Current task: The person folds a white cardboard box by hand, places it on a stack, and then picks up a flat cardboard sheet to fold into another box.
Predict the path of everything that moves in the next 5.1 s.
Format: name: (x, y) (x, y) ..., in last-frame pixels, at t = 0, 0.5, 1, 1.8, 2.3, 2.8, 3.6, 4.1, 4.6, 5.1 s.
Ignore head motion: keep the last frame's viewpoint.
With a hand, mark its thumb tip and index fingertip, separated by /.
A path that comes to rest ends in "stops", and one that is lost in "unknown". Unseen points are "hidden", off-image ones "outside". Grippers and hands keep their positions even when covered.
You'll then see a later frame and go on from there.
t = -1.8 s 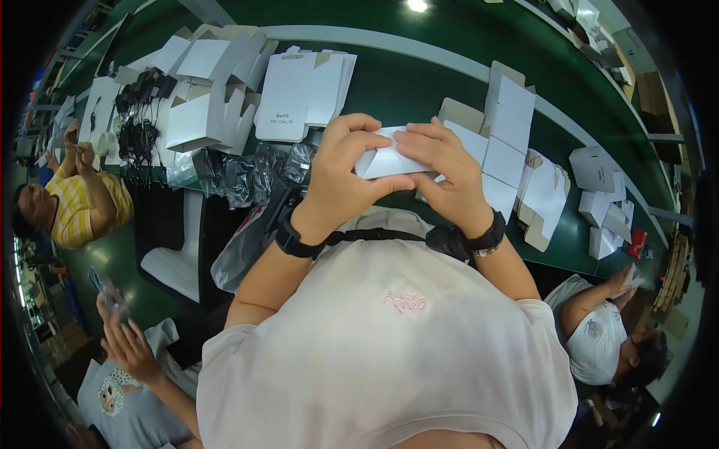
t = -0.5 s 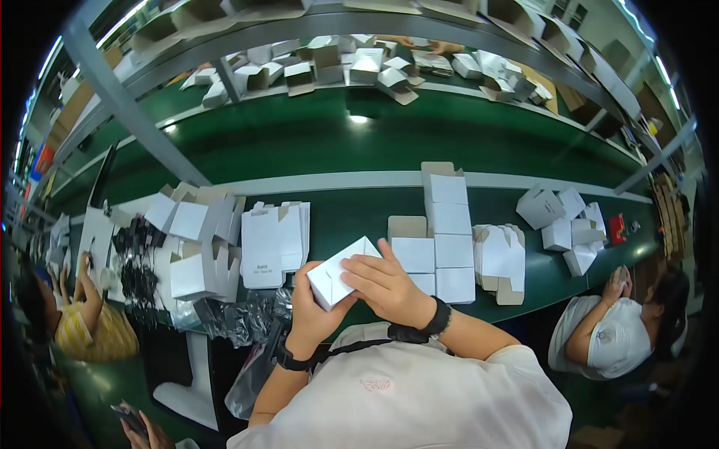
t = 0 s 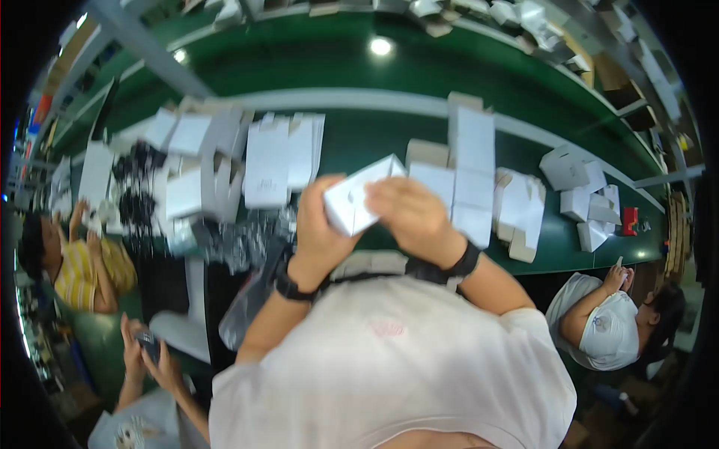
white cardboard box: (363, 196) (357, 207) (362, 208) (361, 203) (357, 197) (389, 200) (379, 192) (360, 178) (397, 172) (400, 173)
left hand: (371, 217)/(335, 182) (365, 220)/(336, 188) (367, 227)/(335, 186) (373, 236)/(345, 195) (373, 238)/(319, 193) (387, 231)/(348, 174) (395, 218)/(356, 165) (377, 209)/(315, 151) (380, 191)/(369, 157) (365, 195)/(365, 162)
right hand: (383, 211)/(377, 202) (385, 221)/(367, 212) (394, 201)/(404, 143) (374, 197)/(373, 159) (403, 184)/(395, 147) (420, 187)/(388, 168) (408, 181)/(376, 168) (434, 171)/(402, 165) (443, 168)/(420, 152) (437, 167)/(417, 150)

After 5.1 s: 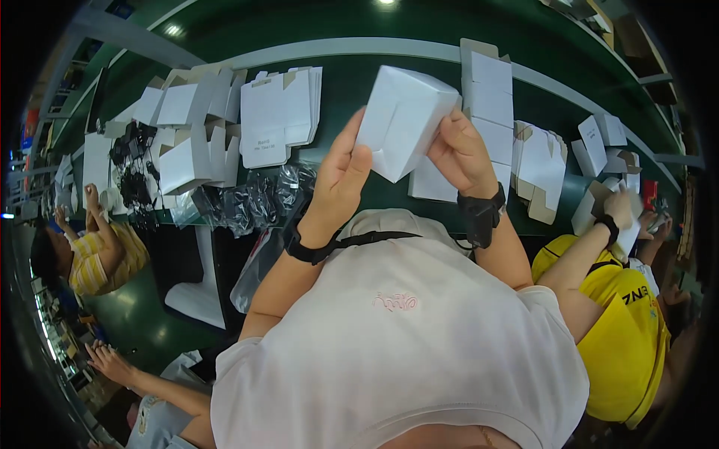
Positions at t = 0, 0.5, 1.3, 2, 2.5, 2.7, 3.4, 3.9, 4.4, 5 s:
white cardboard box: (404, 121) (450, 81) (449, 97) stops
white cardboard box blank: (274, 116) (274, 116) (274, 116) (274, 116) (274, 116) (274, 116) (279, 113) (288, 110) (336, 102) (360, 155)
left hand: (365, 149)/(365, 111) (427, 150)/(395, 119) (430, 145)/(409, 119) (434, 149)/(420, 120) (434, 149)/(420, 123) (415, 139)/(398, 114) (286, 126)/(248, 114) (266, 119)/(235, 116) (311, 121)/(289, 108) (372, 184)/(332, 100)
right hand: (450, 114)/(426, 95) (441, 79)/(433, 64) (444, 97)/(451, 93) (437, 81)/(437, 81) (439, 93)/(437, 90) (448, 59)/(443, 52) (306, 106)/(317, 99) (315, 92)/(323, 88) (395, 108)/(399, 54) (386, 143)/(363, 75)

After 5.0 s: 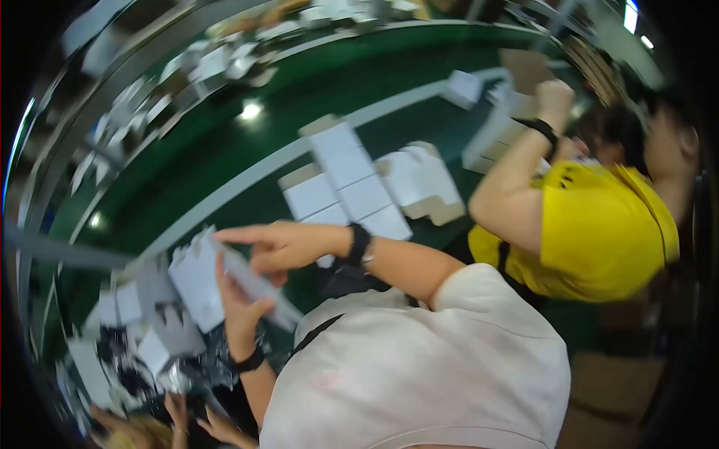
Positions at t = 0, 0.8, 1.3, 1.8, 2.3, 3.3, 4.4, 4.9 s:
white cardboard box blank: (256, 286) (276, 285) (256, 272) (258, 262) (251, 272) (273, 263) (247, 265) (246, 276)
left hand: (276, 301)/(224, 253) (319, 332)/(261, 250) (263, 303)/(256, 279) (266, 294)/(256, 272) (263, 296)/(254, 275) (311, 306)/(239, 248) (266, 270)/(201, 270) (271, 291)/(213, 270)
right hand: (259, 272)/(221, 233) (290, 271)/(278, 258) (306, 283)/(288, 266) (295, 265)/(275, 241) (290, 245)/(279, 222) (307, 275)/(311, 250) (267, 248)/(265, 222) (270, 246)/(256, 214)

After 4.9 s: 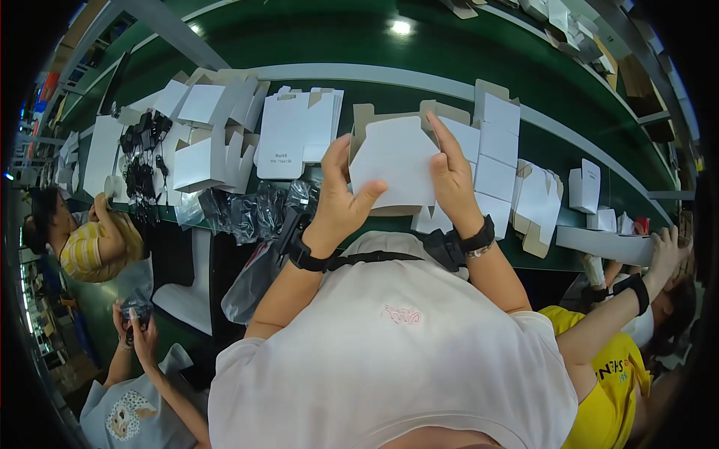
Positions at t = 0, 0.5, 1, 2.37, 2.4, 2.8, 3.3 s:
white cardboard box blank: (393, 163) (392, 177) (379, 196) (388, 200) (388, 200) (389, 213) (386, 211)
left hand: (392, 193)/(343, 130) (380, 187)/(354, 139) (364, 179)/(353, 170) (364, 169)/(371, 176) (365, 169)/(372, 176) (374, 183)/(379, 179) (389, 203)/(375, 189)
right hand: (437, 156)/(429, 117) (427, 171)/(426, 130) (411, 186)/(411, 175) (411, 165)/(396, 172) (410, 164)/(396, 170) (408, 176)/(398, 174) (393, 210)/(393, 185)

